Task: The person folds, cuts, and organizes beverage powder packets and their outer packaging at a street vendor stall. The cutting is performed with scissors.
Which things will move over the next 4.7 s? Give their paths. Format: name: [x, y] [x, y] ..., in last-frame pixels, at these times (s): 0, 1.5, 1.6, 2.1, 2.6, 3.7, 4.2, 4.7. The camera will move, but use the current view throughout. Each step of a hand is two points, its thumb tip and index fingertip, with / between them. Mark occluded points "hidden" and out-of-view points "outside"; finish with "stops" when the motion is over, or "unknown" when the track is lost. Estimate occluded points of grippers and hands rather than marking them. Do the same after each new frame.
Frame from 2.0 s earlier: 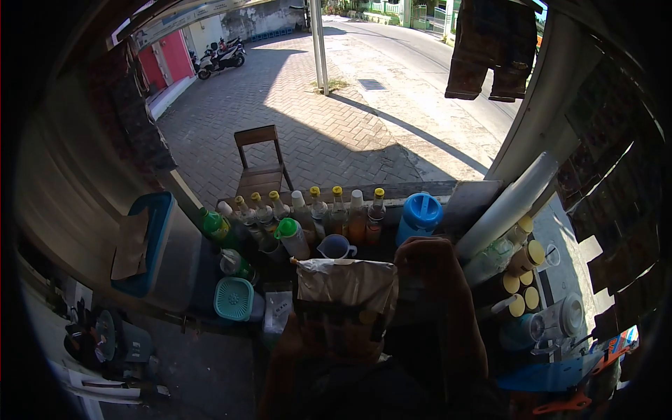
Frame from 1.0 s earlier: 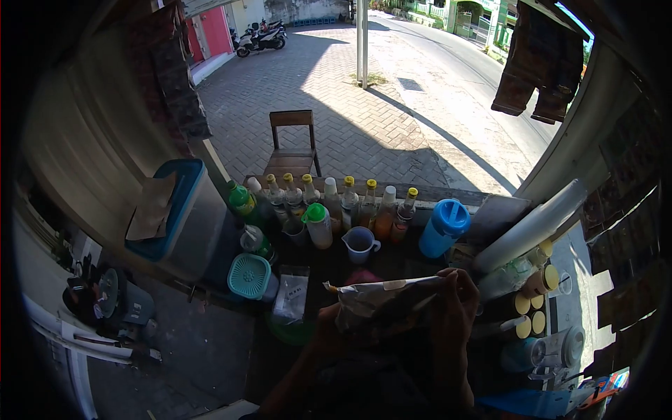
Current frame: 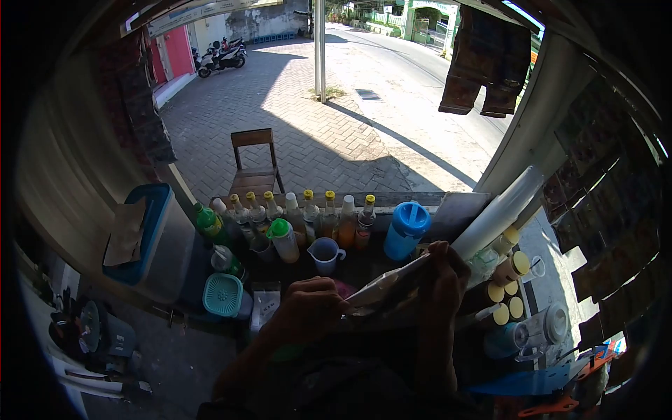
printed drink powder pouch: [394, 292] [342, 299] [333, 302] [339, 303] [296, 273] outside hidden hidden
left hand: [347, 307]/[343, 307] [317, 277]/[324, 271] [313, 290]/[321, 273] [305, 289]/[312, 280] [243, 257]/[248, 246] outside unknown
right hand: [441, 242]/[426, 248] [371, 278]/[360, 273] [358, 284]/[347, 279] [364, 271]/[353, 263] [340, 256]/[319, 186] outside unknown

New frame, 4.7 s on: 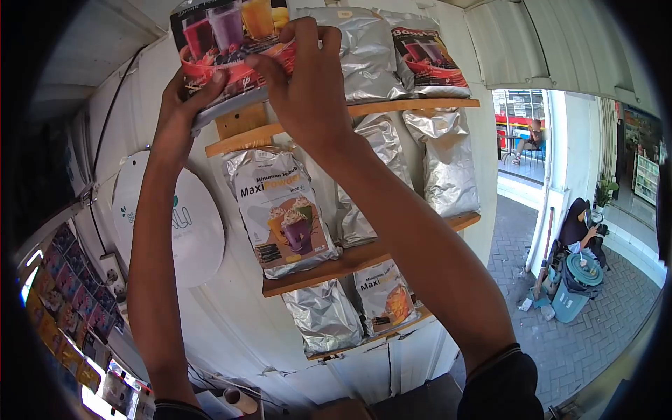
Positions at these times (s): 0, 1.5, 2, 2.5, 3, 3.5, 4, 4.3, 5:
printed drink powder pouch: [233, 47] [259, 82] [259, 82] [259, 82] hidden hidden hidden hidden hidden
plain silver foil pouch: [362, 58] hidden hidden [412, 64] [478, 411] outside outside outside hidden

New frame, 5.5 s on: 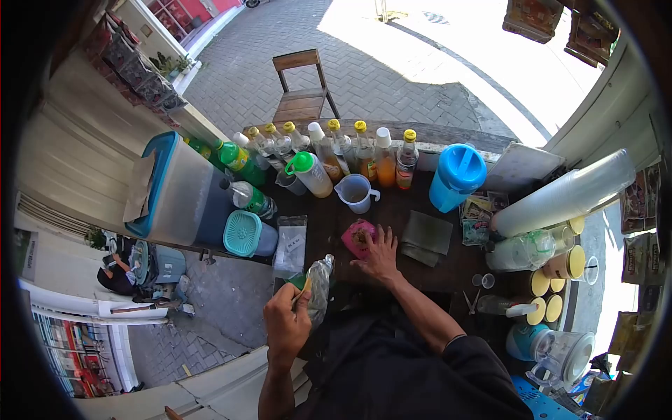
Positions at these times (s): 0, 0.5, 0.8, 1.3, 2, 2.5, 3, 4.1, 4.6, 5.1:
plain silver foil pouch: [316, 291] [311, 277] [295, 296] [324, 277] [327, 273] [350, 273] [364, 262] [356, 262] stops
small pink plastic packet: [359, 237] [365, 240] [356, 245] [448, 257] [463, 254] stops
folded grey cloth: [426, 236] [426, 236] [426, 236] [426, 236] [426, 236] [417, 242] [441, 250] [419, 255] hidden hidden
left hand: [306, 290]/[296, 303] [278, 270]/[273, 288] [277, 283]/[269, 300] [299, 265]/[297, 278] [287, 266]/[290, 272] [333, 249]/[335, 259] [330, 243]/[330, 252] [127, 386]/[113, 326] unknown
right hand: [357, 260]/[367, 229] [381, 253]/[392, 231] [362, 250]/[370, 242] [449, 267]/[454, 262] [415, 257]/[429, 231] [427, 250]/[433, 244] [443, 260]/[448, 243] [426, 268]/[435, 249] unknown

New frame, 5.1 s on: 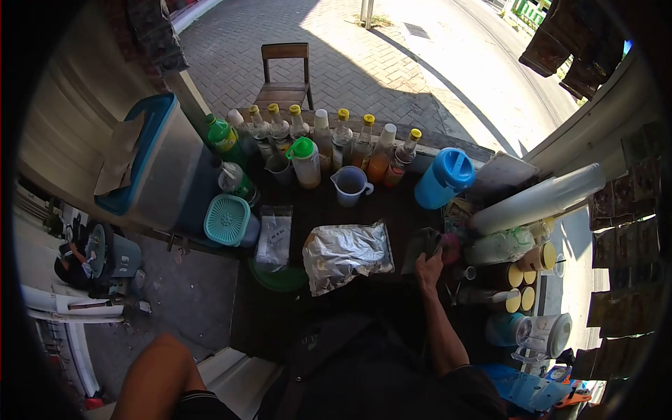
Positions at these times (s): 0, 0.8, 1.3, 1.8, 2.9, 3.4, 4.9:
plain silver foil pouch: [346, 255] [344, 257] [340, 258] [354, 249] [419, 228] [427, 220] [430, 211]
folded grey cloth: hidden [391, 229] [398, 243] [416, 261] [449, 261] [430, 260] [411, 238]

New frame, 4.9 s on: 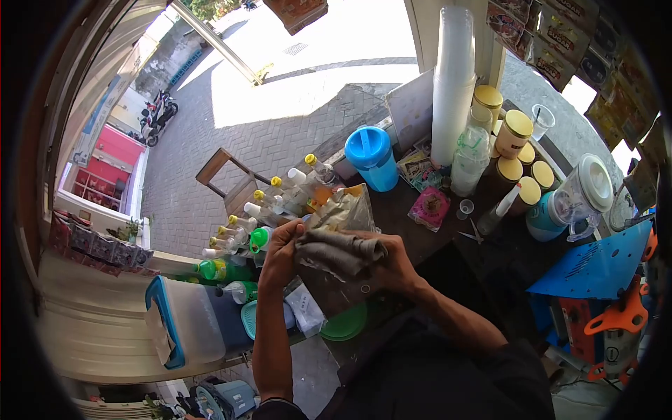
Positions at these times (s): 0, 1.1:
plain silver foil pouch: [341, 218] [312, 248]
folded grey cloth: [338, 253] [381, 229]
left hand: [300, 223]/[300, 240] [256, 250]/[262, 240]
right hand: [366, 254]/[359, 249] [387, 231]/[372, 238]

